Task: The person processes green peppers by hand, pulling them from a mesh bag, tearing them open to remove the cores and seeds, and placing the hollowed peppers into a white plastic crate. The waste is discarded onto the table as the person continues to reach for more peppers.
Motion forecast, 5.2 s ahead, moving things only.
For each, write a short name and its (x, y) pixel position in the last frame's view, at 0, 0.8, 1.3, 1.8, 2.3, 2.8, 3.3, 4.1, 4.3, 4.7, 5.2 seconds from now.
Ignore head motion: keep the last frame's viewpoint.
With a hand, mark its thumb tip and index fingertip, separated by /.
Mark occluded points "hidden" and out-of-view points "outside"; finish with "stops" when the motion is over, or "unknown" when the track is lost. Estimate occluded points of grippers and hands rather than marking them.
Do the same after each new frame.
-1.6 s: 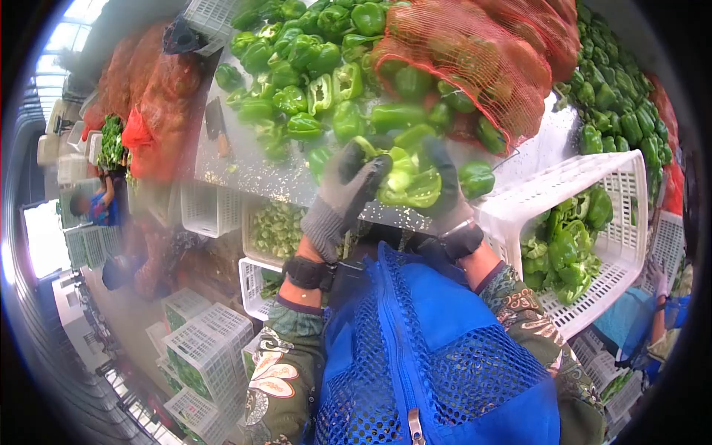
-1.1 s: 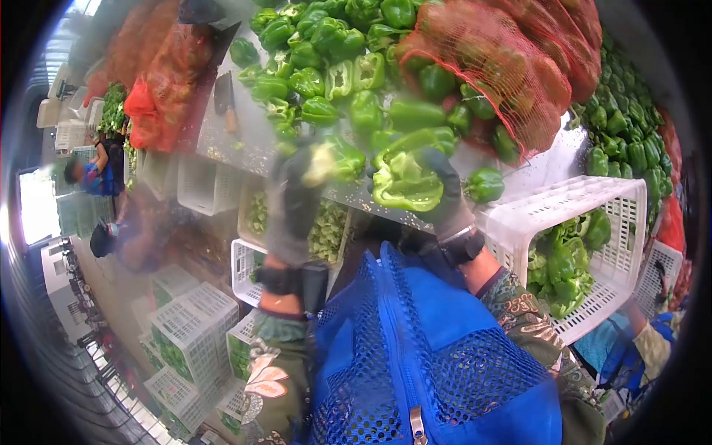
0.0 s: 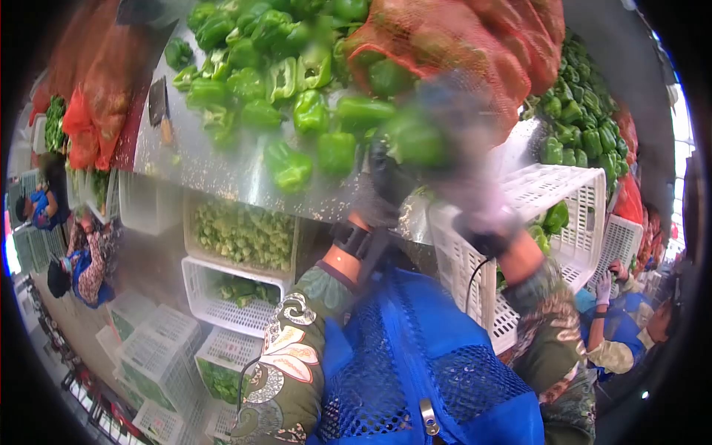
torn-open green pepper: (419, 142) (564, 245) (538, 239) (538, 239) (538, 239) hidden hidden hidden hidden hidden hidden
green bell pepper: (449, 187) (449, 187) (449, 176) (397, 168) (424, 184) (393, 198) (349, 163) (471, 226) (464, 186) (462, 141) (370, 158)
green pepper half with stem: hidden hidden hidden hidden hidden hidden hidden (419, 250) (443, 257) (393, 203) hidden
left hand: (377, 138)/(391, 126) (555, 252)/(565, 224) (451, 197)/(442, 157) (390, 175)/(388, 169) (407, 201)/(421, 157) (395, 184)/(387, 161) (343, 154)/(315, 132) (419, 261)/(424, 183) (442, 263)/(440, 212) (400, 216)/(385, 186) (350, 185)/(345, 174)
right hand: (412, 153)/(428, 103) (573, 250)/(590, 231) (460, 234)/(459, 215) (405, 169)/(419, 160) (437, 169)/(426, 157) (420, 191)/(389, 174) (366, 188)/(373, 150) (514, 166)/(427, 138) (489, 148)/(436, 116) (485, 150)/(465, 112) (380, 146)/(369, 129)

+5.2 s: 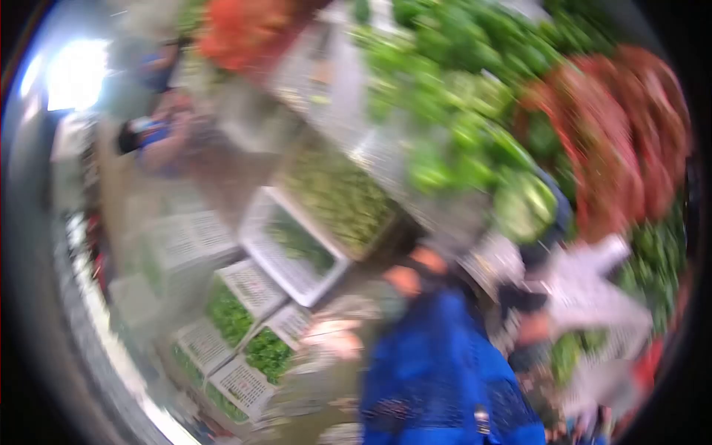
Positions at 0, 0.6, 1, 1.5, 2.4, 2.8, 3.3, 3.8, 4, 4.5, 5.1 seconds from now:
green bell pepper: (524, 206) (498, 180) (491, 173) (556, 224) hidden hidden hidden hidden hidden hidden hidden
green pepper half with stem: hidden hidden hidden (488, 208) (516, 263) (526, 277) (484, 292) (434, 276) (430, 274) (423, 260) (430, 235)
pale seedy pepper core: hidden hidden hidden hidden (528, 247) (541, 266) (516, 259) (444, 250) (447, 238) (316, 181) hidden
left hand: (479, 215)/(480, 203) (491, 199)/(474, 180) (487, 188)/(492, 166) (374, 160)/(363, 153) (509, 236)/(524, 234) (528, 269)/(551, 224) (468, 254)/(492, 231) (421, 259)/(468, 210) (428, 239)/(453, 199) (315, 180)/(318, 143) (395, 240)/(392, 187)
right hand: (535, 201)/(532, 181) (510, 173)/(500, 152) (515, 161)/(486, 149) (586, 213)/(565, 184) (542, 260)/(541, 232) (535, 286)/(553, 239) (511, 295)/(536, 242) (440, 270)/(462, 228) (442, 260)/(460, 235) (443, 266)/(452, 234) (470, 241)/(443, 213)

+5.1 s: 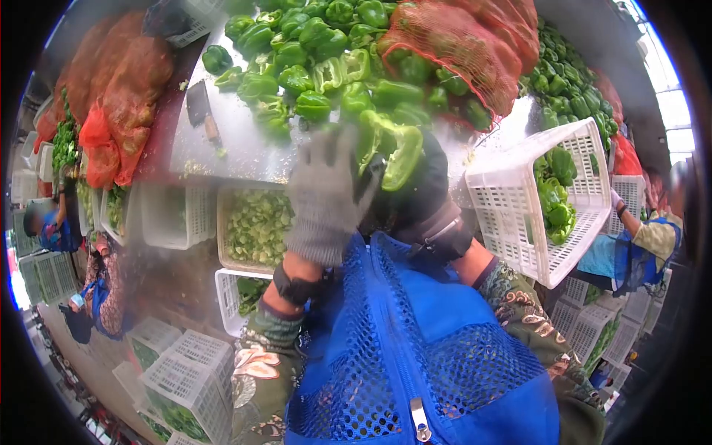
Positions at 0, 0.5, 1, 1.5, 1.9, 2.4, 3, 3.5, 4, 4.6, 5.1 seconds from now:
green pepper half with stem: (392, 150) (381, 143) (329, 131) (369, 77) (558, 190) hidden hidden hidden hidden hidden hidden
blocky green bell pepper: (379, 132) (379, 132) (379, 132) (379, 132) (379, 132) (398, 127) (389, 142) (412, 102) (435, 115) (446, 98) (437, 86)
left hand: (373, 164)/(348, 119) (357, 154)/(364, 145) (329, 158)/(317, 146) (262, 208)/(253, 202) (319, 175)/(310, 168) (402, 142)/(381, 113) (391, 162)/(374, 149) (419, 121)/(392, 97) (437, 133)/(430, 79) (461, 119)/(436, 67) (396, 75)/(376, 49)
right hand: (421, 128)/(391, 119) (382, 119)/(358, 114) (333, 146)/(325, 125) (364, 86)/(367, 52) (590, 177)/(591, 165) (400, 135)/(406, 126) (391, 122)/(402, 112) (428, 86)/(422, 81) (440, 104)/(420, 98) (465, 108)/(457, 84) (486, 102)/(467, 89)

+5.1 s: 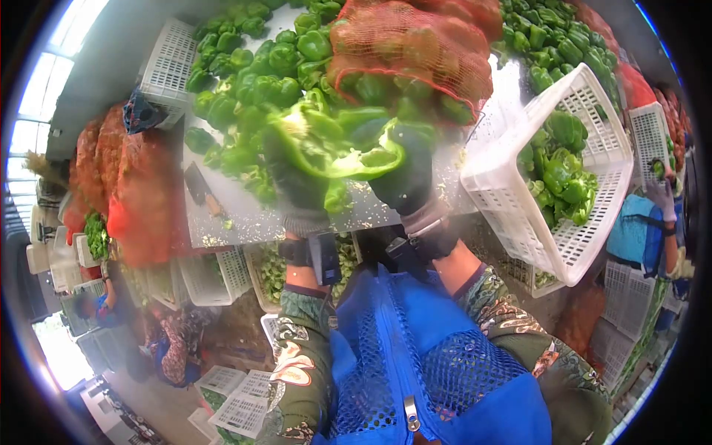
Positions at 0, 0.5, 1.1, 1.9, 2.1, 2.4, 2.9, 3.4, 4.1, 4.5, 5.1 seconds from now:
blocky green bell pepper: (339, 145) (409, 147) (408, 161) (541, 154) (541, 154) (541, 154) hidden hidden hidden hidden hidden
green pepper piece with stem: (337, 198) (337, 198) (364, 175) (383, 159) (390, 159) (391, 171) (374, 173) (384, 202) (422, 211) (581, 184) (569, 187)
pale seedy pepper core: hidden hidden hidden hidden (391, 158) (393, 161) (374, 148) (373, 183) (365, 132) (248, 275) hidden
left hand: (308, 142)/(284, 121) (373, 171)/(368, 157) (409, 156)/(398, 146) (378, 179)/(374, 153) (386, 169)/(378, 148) (387, 174)/(381, 152) (368, 168)/(354, 141) (368, 200)/(364, 158) (379, 149)/(372, 123) (258, 282)/(247, 253) (593, 181)/(595, 161)
right hand: (398, 139)/(375, 132) (446, 112)/(396, 106) (411, 135)/(390, 131) (493, 159)/(491, 138) (402, 171)/(408, 145) (400, 170)/(392, 139) (388, 162)/(382, 135) (378, 197)/(370, 164) (426, 187)/(420, 174) (585, 186)/(593, 177) (607, 176)/(592, 161)

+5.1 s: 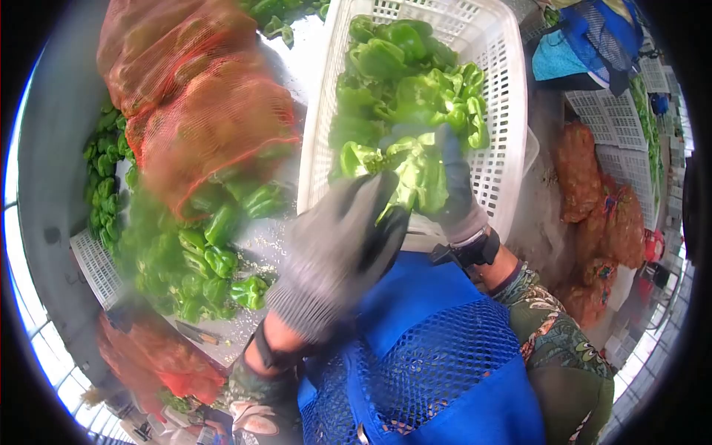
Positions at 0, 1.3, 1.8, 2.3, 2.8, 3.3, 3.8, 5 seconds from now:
green pepper piece with stem: (406, 172) (453, 165) (422, 199) (407, 210) (429, 199) stops
large lobed green bell pepper: (249, 293) (249, 293) (249, 293) (249, 293) (249, 293) (249, 293) (249, 293) (254, 271)
left hand: (384, 222)/(374, 183) (435, 187)/(421, 147) (405, 172)/(398, 165) (325, 179)/(339, 178) (247, 305)/(245, 297) (303, 367)/(298, 368) (283, 336)/(284, 337) (259, 273)/(253, 281)
right hand: (448, 127)/(403, 134) (442, 123)/(434, 107) (410, 148)/(391, 140) (407, 170)/(400, 153) (379, 69)/(367, 37) (455, 28)/(457, 14) (376, 79)/(365, 64) (241, 265)/(246, 253)

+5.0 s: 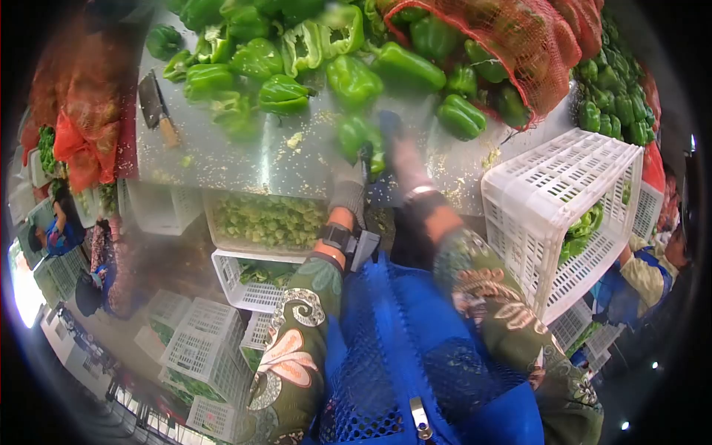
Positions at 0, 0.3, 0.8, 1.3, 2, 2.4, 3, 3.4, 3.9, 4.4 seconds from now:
large lobed green bell pepper: (360, 141) (353, 132) (405, 156) (570, 258) (609, 217) (621, 213) (636, 244) (629, 239) (612, 222) (566, 186)
torn green pepper piece: hidden hidden hidden hidden hidden hidden hidden hidden (614, 217) (635, 214)
left hand: (367, 151)/(329, 142) (360, 150)/(327, 138) (371, 142)/(396, 157) (568, 257)/(590, 232) (587, 211)/(600, 170) (595, 187)/(615, 141) (624, 185)/(602, 133) (616, 236)/(613, 159) (599, 235)/(608, 159) (561, 221)/(564, 169)
right hand: (385, 128)/(391, 124) (374, 128)/(383, 121) (428, 147)/(413, 118) (564, 231)/(550, 199) (610, 234)/(605, 185) (610, 238)/(637, 198) (634, 250)/(631, 201) (635, 260)/(641, 191) (623, 219)/(609, 176) (628, 218)/(644, 217)

